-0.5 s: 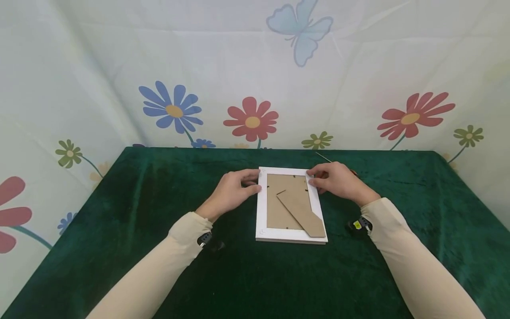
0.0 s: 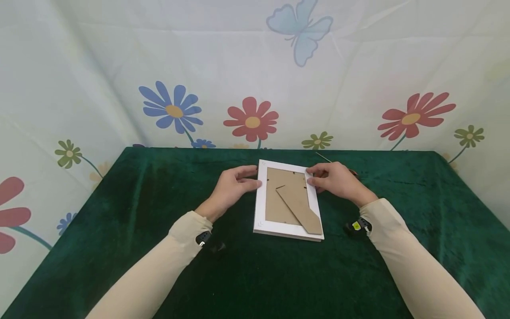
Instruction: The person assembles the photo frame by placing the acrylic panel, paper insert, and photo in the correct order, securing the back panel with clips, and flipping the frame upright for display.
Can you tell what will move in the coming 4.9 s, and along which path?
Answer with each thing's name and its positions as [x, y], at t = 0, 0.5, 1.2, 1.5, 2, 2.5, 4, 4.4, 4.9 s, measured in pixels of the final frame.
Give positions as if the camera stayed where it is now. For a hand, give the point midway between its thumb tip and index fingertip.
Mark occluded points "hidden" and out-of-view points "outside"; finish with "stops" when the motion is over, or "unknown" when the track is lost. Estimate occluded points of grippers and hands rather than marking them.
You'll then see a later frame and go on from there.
light wooden photo frame: [288, 198] [288, 196] [290, 193] [289, 192] [287, 191] [282, 188] [289, 186] [292, 185] [296, 185]
left hand: [254, 174] [254, 170] [259, 167] [259, 164] [261, 160] [261, 157] [274, 168] [273, 177] [274, 193]
right hand: [301, 177] [300, 176] [298, 173] [291, 173] [282, 179] [278, 174] [286, 152] [290, 149] [294, 149]

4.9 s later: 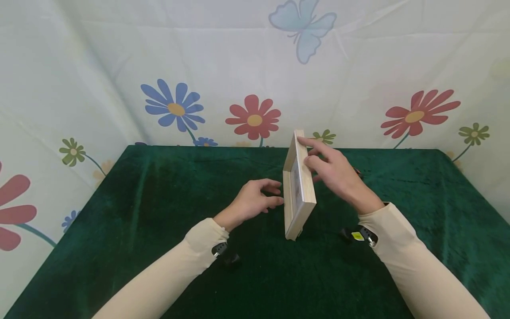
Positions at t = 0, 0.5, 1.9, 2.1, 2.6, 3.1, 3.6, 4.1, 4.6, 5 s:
light wooden photo frame: [298, 183] [301, 183] [298, 177] [297, 175] [295, 175] [291, 175] [289, 176] [289, 179] stops
left hand: [276, 191] [279, 194] [267, 176] [263, 172] [259, 166] [255, 163] [254, 163] [256, 168] [258, 173] [258, 174]
right hand: [296, 148] [296, 150] [307, 142] [308, 142] [312, 149] [308, 154] [305, 161] [304, 166] stops

